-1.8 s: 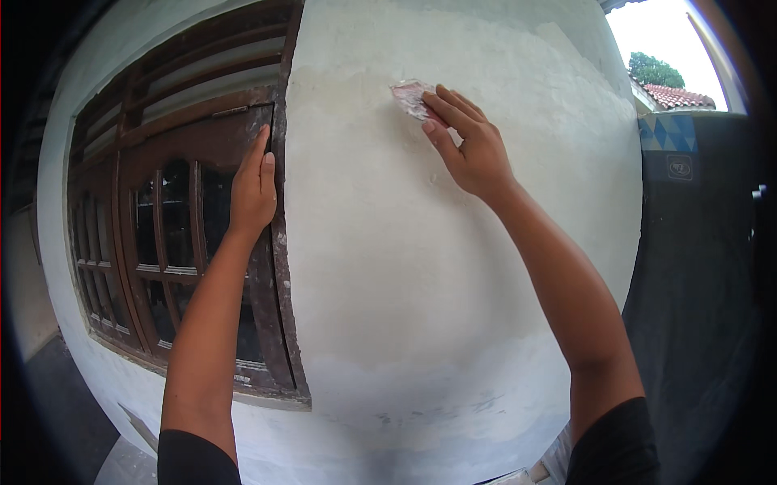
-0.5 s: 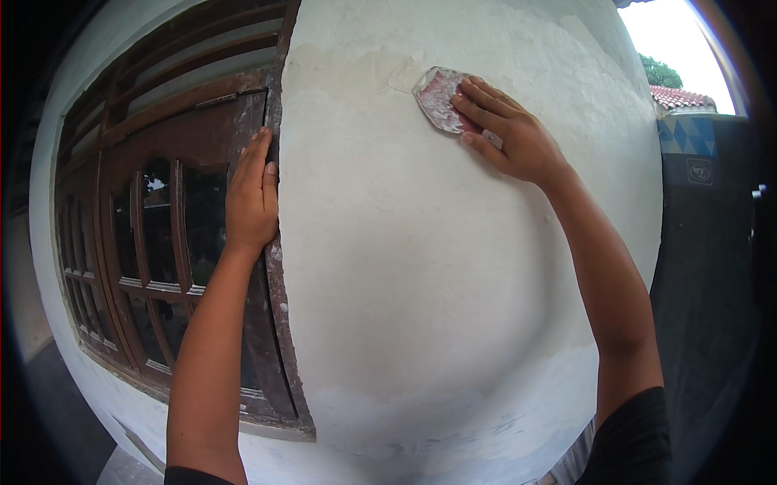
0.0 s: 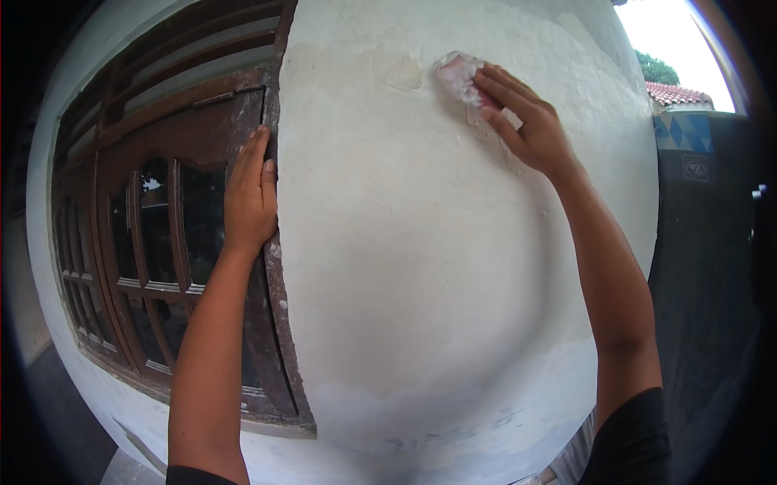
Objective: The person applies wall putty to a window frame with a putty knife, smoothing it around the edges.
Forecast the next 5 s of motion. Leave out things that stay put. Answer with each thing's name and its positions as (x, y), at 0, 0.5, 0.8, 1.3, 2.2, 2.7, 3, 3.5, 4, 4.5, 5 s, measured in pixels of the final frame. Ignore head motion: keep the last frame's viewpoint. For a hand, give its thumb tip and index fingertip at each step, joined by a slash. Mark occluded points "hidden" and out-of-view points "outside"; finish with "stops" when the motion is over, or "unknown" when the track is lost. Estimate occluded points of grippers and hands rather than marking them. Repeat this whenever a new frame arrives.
red plastic putty knife: (469, 81) (447, 70) (476, 73) (452, 67) (410, 78) (450, 79) (436, 84) (477, 81) (443, 84) (409, 57) (443, 67)
right hand: (481, 109)/(479, 73) (462, 66)/(462, 72) (488, 68)/(486, 76) (466, 63)/(468, 71) (425, 75)/(435, 87) (464, 72)/(468, 82) (451, 79)/(461, 88) (492, 74)/(489, 85) (462, 82)/(465, 91) (437, 75)/(436, 59) (472, 97)/(475, 81)

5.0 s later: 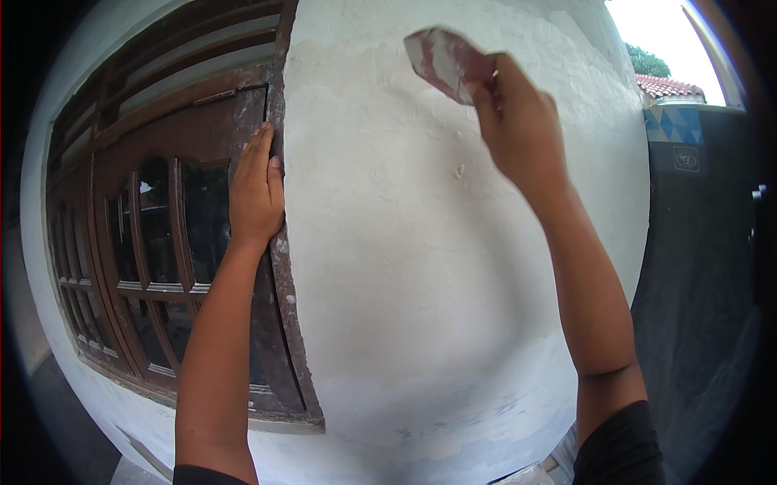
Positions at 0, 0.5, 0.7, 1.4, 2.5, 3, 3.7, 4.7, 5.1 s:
red plastic putty knife: (448, 64) (485, 64) (428, 68) (456, 69) (474, 80) (475, 77) (421, 72) (505, 113) (447, 88)
right hand: (476, 93)/(478, 77) (500, 60)/(498, 69) (450, 66)/(457, 69) (474, 67)/(475, 72) (488, 76)/(490, 82) (483, 74)/(484, 78) (439, 66)/(445, 75) (514, 111)/(516, 114) (465, 85)/(471, 89)

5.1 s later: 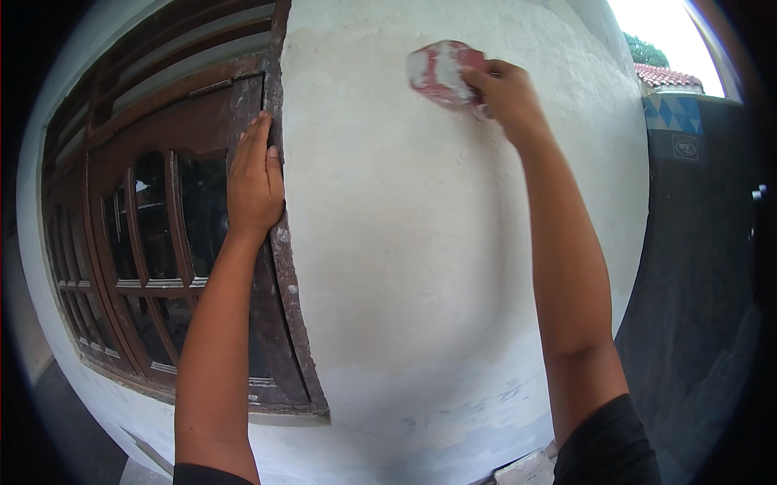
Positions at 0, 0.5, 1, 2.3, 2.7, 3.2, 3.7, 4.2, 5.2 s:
red plastic putty knife: (447, 74) (457, 64) (443, 59) (534, 463) (558, 484) outside stops
left hand: (271, 147)/(267, 115) (273, 148)/(268, 115) (271, 148)/(266, 115) (476, 469)/(479, 462) outside outside outside unknown
right hand: (465, 70)/(471, 74) (470, 60)/(475, 66) (456, 56)/(464, 60) (543, 465)/(538, 457) (563, 482)/(561, 481) outside outside stops

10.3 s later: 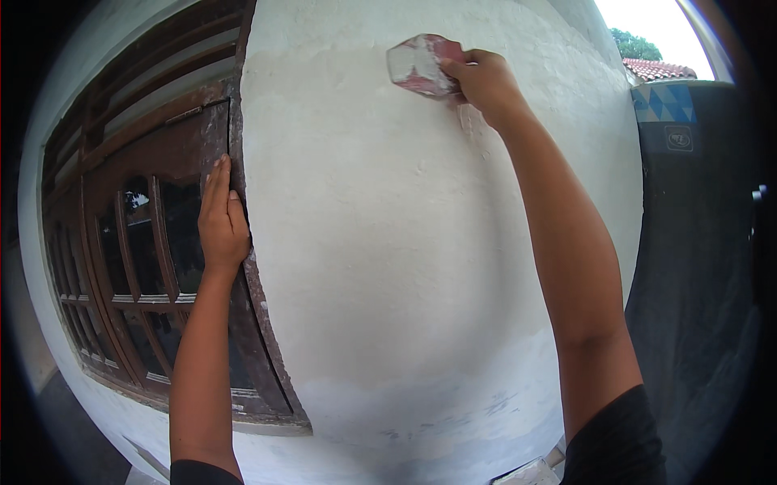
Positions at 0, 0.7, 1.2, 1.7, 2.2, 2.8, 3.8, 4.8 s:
red plastic putty knife: (426, 65) (455, 59) (448, 65) (477, 75) (453, 57) (458, 76) (425, 72) (487, 54)
right hand: (446, 61)/(454, 64) (467, 54)/(470, 59) (472, 66)/(473, 72) (485, 70)/(490, 75) (462, 54)/(469, 60) (479, 73)/(483, 76) (449, 102)/(448, 81) (496, 55)/(494, 60)

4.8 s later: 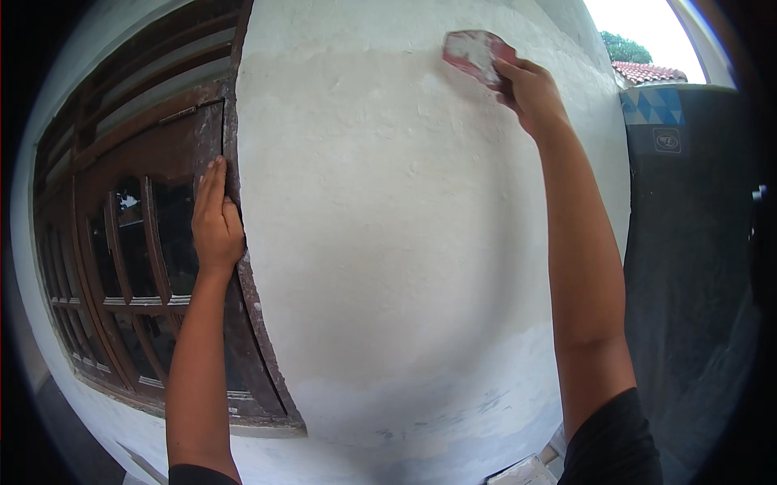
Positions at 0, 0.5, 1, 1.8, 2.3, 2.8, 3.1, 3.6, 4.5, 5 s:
red plastic putty knife: (480, 58) (437, 66) (482, 78) (486, 81) (441, 80) (440, 72) (428, 67) (460, 75) (530, 348) (500, 424)
right hand: (489, 59)/(486, 64) (464, 67)/(469, 70) (495, 75)/(496, 78) (494, 82)/(495, 86) (467, 80)/(471, 82) (459, 72)/(468, 73) (451, 69)/(459, 73) (478, 74)/(482, 81) (541, 355)/(536, 338) (511, 428)/(505, 420)

